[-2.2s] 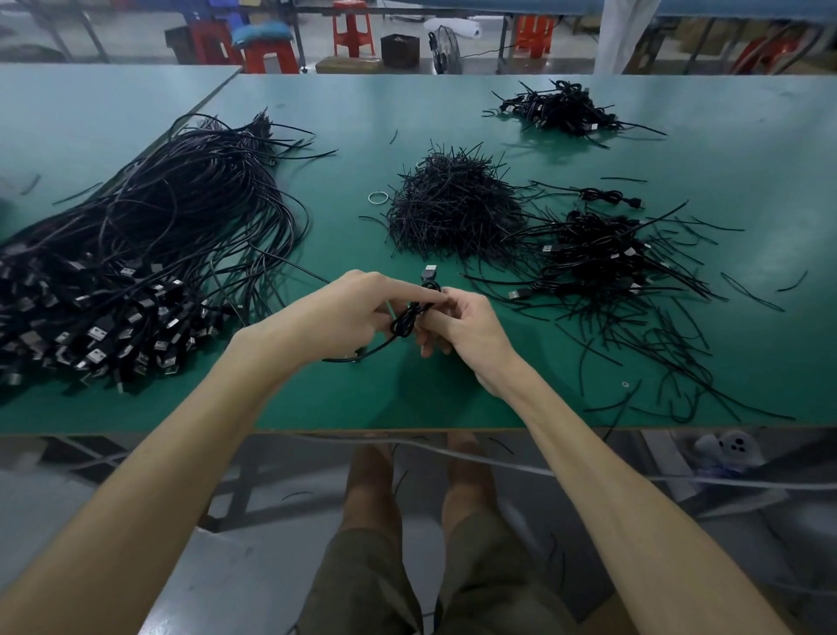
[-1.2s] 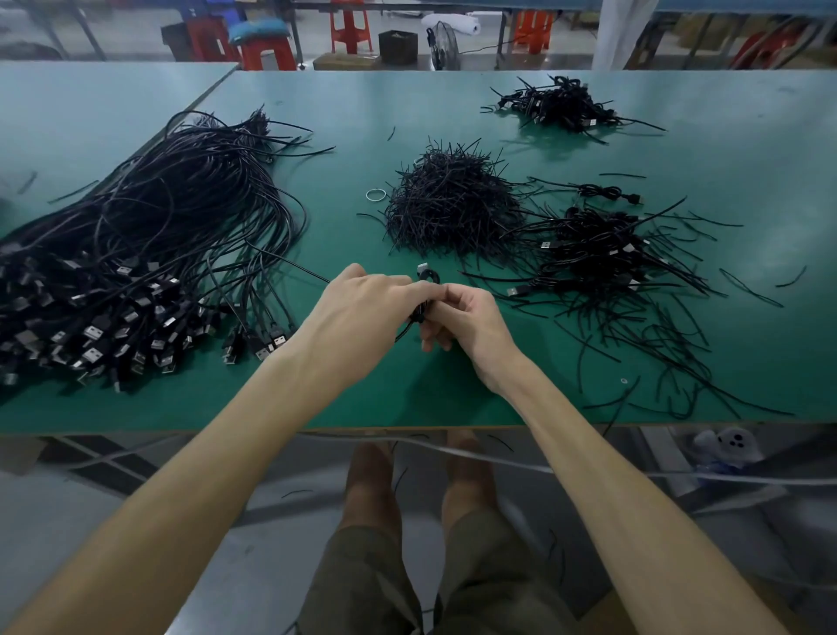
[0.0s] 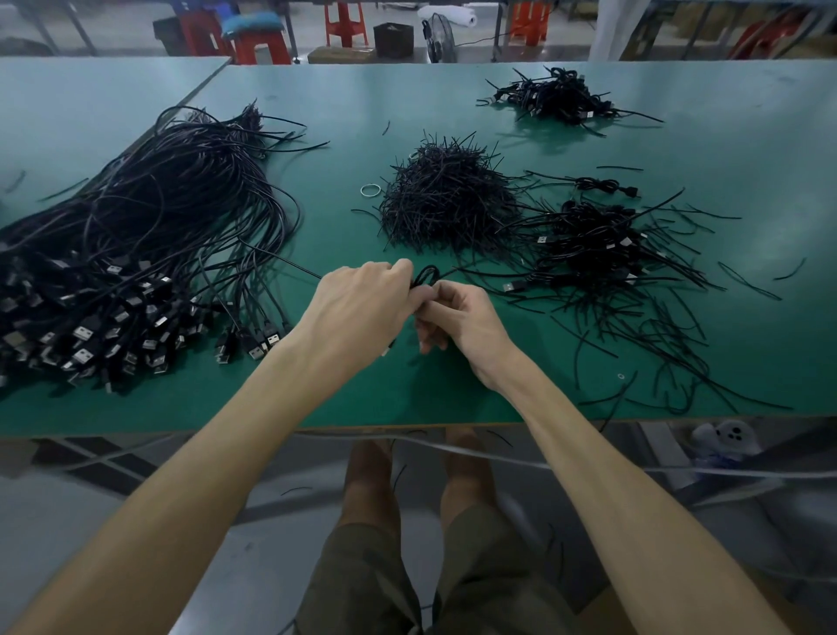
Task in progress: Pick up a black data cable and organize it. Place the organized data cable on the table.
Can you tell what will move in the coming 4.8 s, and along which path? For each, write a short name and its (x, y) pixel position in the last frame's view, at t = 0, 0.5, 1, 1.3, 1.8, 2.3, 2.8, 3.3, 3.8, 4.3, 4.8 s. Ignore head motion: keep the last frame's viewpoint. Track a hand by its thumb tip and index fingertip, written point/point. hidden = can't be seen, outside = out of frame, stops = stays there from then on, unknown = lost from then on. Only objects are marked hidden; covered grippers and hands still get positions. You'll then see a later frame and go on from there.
black USB data cable: (421, 283) (409, 318) (405, 311) (411, 292) (409, 282) (414, 280) (473, 262) (575, 249) (570, 244) hidden hidden
black USB data cable: (286, 261) (286, 261) (286, 261) (286, 261) (286, 261) (286, 261) (286, 261) (286, 261) (301, 271) (354, 280) (406, 363)
left hand: (428, 280)/(393, 289) (404, 274)/(382, 270) (374, 306)/(421, 280) (409, 296)/(396, 300) (411, 286)/(372, 311) (393, 278)/(380, 288) (373, 275)/(362, 277) (368, 317)/(338, 324) (383, 325)/(363, 336) (465, 334)/(446, 334) (429, 266)/(448, 276)
right hand: (412, 304)/(419, 313) (404, 308)/(409, 316) (406, 308)/(410, 316) (406, 310)/(414, 319) (404, 308)/(410, 317) (410, 298)/(409, 306) (488, 248)/(480, 270) (594, 238)/(583, 247) (583, 244)/(607, 235) (445, 333)/(417, 307) (430, 319)/(442, 360)

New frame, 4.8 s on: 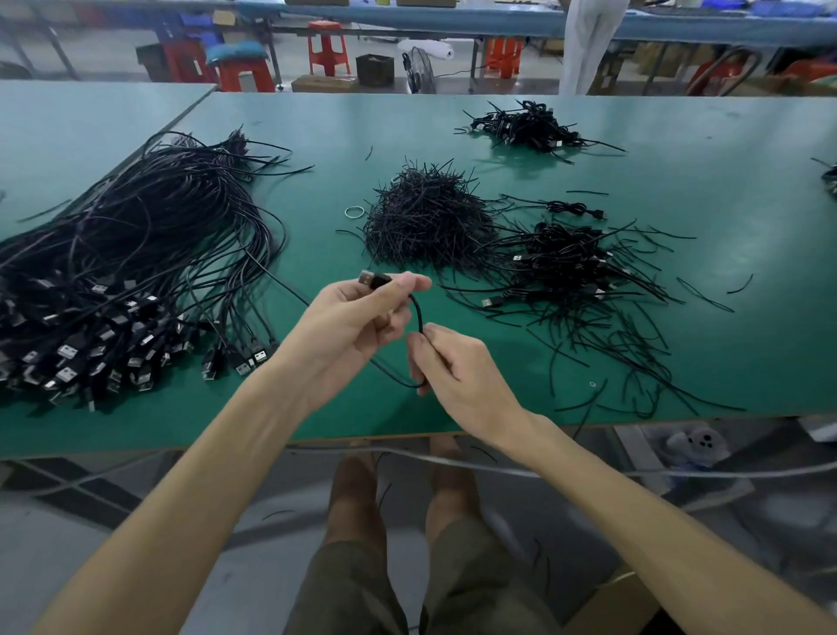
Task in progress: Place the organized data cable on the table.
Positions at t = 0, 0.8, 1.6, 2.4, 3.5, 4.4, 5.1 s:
black USB data cable: (390, 372) (394, 342) (383, 335) (360, 343) (380, 344) (377, 317) (395, 322)
left hand: (410, 283)/(429, 292) (423, 301)/(406, 370) (410, 355)/(404, 378) (327, 266)/(338, 298) (385, 302)/(383, 352) (356, 278)/(385, 269) (390, 291)/(415, 309)
right hand: (413, 333)/(424, 371) (408, 385)/(421, 392) (403, 316)/(431, 365) (372, 355)/(396, 395) (393, 345)/(435, 363) (390, 320)/(394, 360) (381, 340)/(388, 324)

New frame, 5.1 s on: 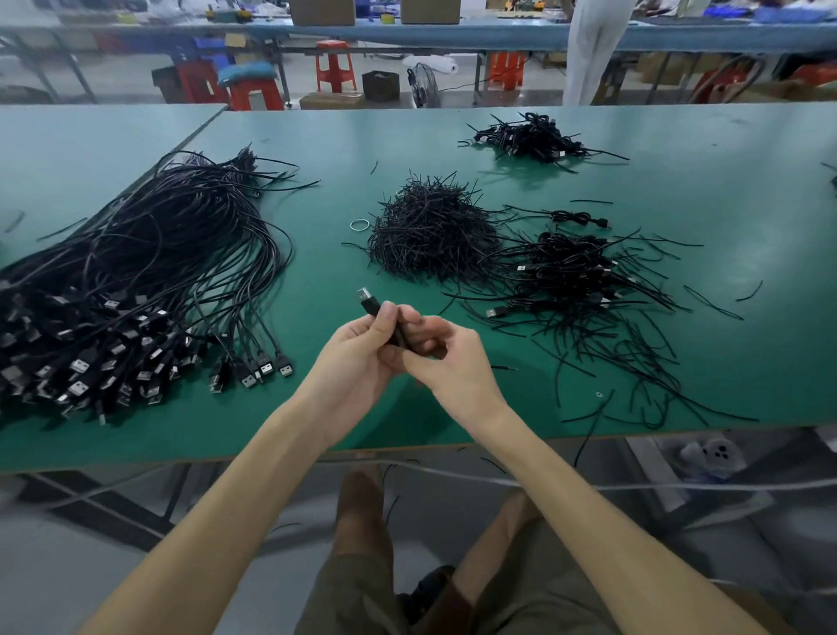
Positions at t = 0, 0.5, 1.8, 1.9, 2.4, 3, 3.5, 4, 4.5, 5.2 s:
black USB data cable: (398, 334) (402, 330) (392, 355) (391, 356) (402, 358) (393, 320) (372, 294) stops
black twist tie: (443, 309) (443, 309) (443, 309) (443, 309) (443, 309) hidden hidden (413, 349) (410, 350) (420, 304)
left hand: (394, 304)/(418, 321) (399, 330)/(412, 350) (387, 352)/(398, 331) (387, 353)/(398, 337) (397, 346)/(373, 377) (378, 315)/(367, 348) (358, 297)/(362, 328) (358, 298)/(360, 333) (360, 301)/(360, 333) (363, 298)/(369, 332)
right hand: (385, 352)/(392, 336) (405, 358)/(397, 323) (393, 372)/(403, 327) (399, 370)/(403, 340) (409, 359)/(409, 364) (417, 352)/(423, 312) (398, 349)/(420, 322) (425, 348)/(439, 343) (435, 342)/(441, 343) (444, 316)/(432, 315)

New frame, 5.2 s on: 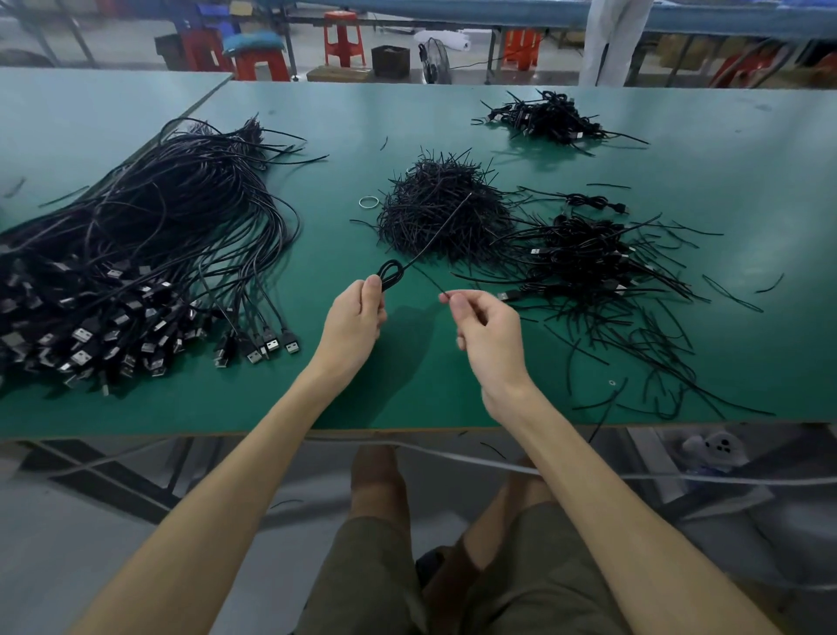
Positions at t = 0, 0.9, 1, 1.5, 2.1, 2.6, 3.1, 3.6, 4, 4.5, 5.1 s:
black USB data cable: (388, 275) (397, 289) (398, 295) (408, 306) (410, 304) (411, 306) (399, 325) (414, 302) (412, 297) (406, 308) (390, 315)
black twist tie: (433, 283) (395, 309) (392, 312) hidden hidden hidden hidden hidden hidden hidden hidden
left hand: (373, 276)/(378, 311) (387, 281)/(379, 315) (388, 285)/(375, 316) (395, 288)/(385, 334) (393, 286)/(378, 335) (398, 301)/(408, 291) (370, 312)/(428, 294) (410, 308)/(405, 292) (414, 303)/(408, 278) (395, 311)/(409, 296) (407, 308)/(388, 302)
right hand: (456, 297)/(444, 296) (393, 319)/(405, 298) (388, 324)/(399, 286) (390, 319)/(392, 304) (401, 320)/(398, 321) (413, 323)/(415, 330) (405, 323)/(403, 325) (405, 321)/(403, 317) (410, 314)/(410, 317) (407, 315)/(406, 325) (396, 325)/(402, 335)

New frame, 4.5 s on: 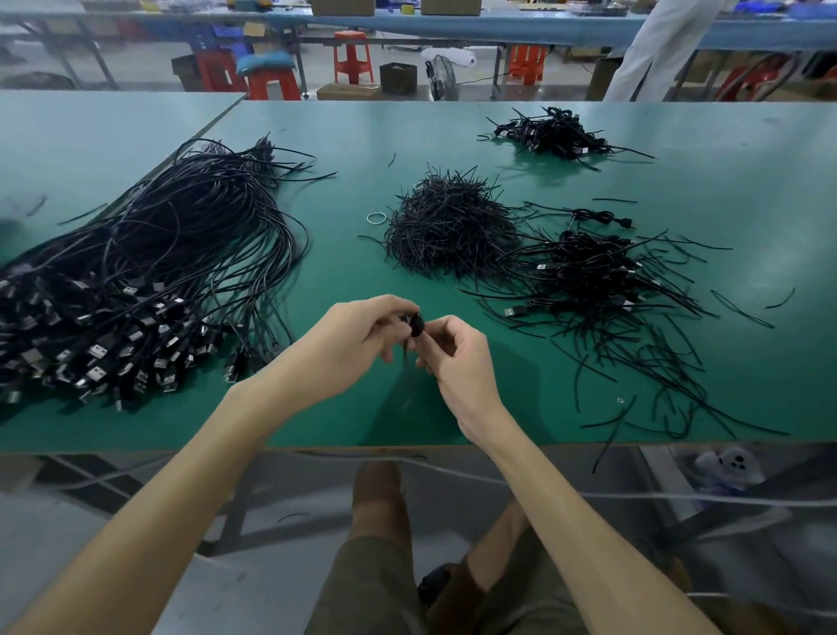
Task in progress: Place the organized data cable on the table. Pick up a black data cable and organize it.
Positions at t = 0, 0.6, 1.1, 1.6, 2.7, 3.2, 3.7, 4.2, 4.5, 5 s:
black USB data cable: (412, 325) (396, 332) (393, 352) (413, 312) (527, 278) (565, 261) hidden hidden hidden hidden
black USB data cable: hidden hidden hidden hidden hidden (287, 344) (334, 335) (342, 322) (362, 330) (422, 361)
left hand: (401, 328)/(415, 313) (413, 325)/(394, 318) (387, 320)/(390, 340) (396, 309)/(410, 325) (339, 333)/(352, 328) (296, 358)/(312, 343) (343, 341)/(345, 336) (440, 330)/(455, 334) (473, 316)/(484, 303) (410, 269)/(409, 320)
right hand: (414, 331)/(412, 342) (402, 342)/(408, 351) (400, 350)/(406, 358) (417, 321)/(414, 312) (507, 275)/(494, 287) (568, 273)/(552, 274) (480, 316)/(471, 306) (413, 351)/(397, 339) (432, 362)/(425, 371) (433, 377)/(444, 391)

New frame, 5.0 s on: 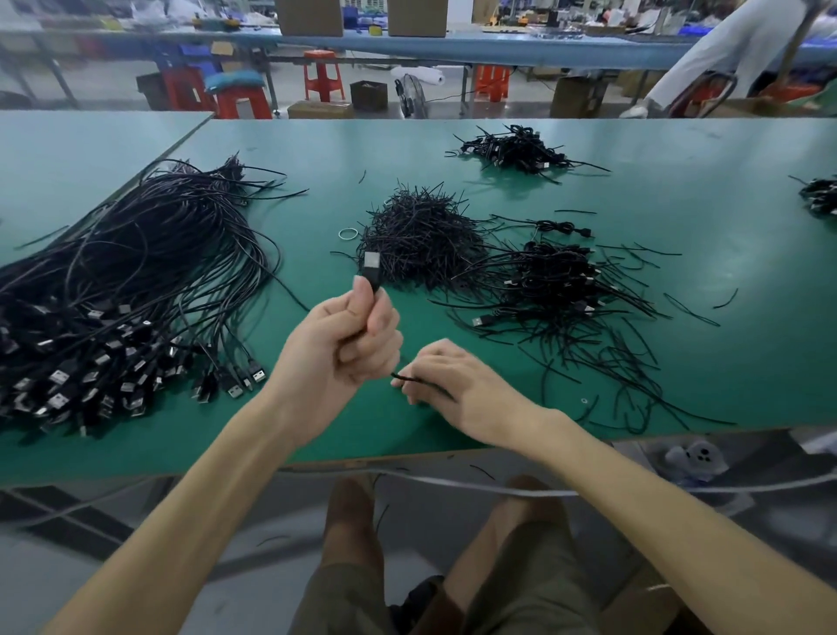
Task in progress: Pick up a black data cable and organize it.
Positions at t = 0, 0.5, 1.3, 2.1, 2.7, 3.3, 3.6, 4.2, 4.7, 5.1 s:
black USB data cable: (392, 372) (389, 328) (337, 320) (379, 307) (371, 290) (359, 302) (387, 301) (371, 286) (344, 294) (366, 292)
left hand: (375, 283)/(376, 332) (391, 337)/(408, 373) (305, 301)/(308, 304) (368, 296)/(359, 321) (375, 300)/(388, 290) (353, 273)/(355, 303) (385, 306)/(376, 320) (377, 295)/(385, 295) (320, 270)/(326, 269) (344, 272)/(356, 287)
right hand: (406, 387)/(417, 400) (405, 310)/(416, 363) (343, 344)/(357, 372) (372, 317)/(393, 335) (390, 300)/(378, 308) (370, 315)/(387, 326) (405, 318)/(404, 318) (398, 290)/(390, 285) (368, 321)/(371, 322) (354, 334)/(369, 279)

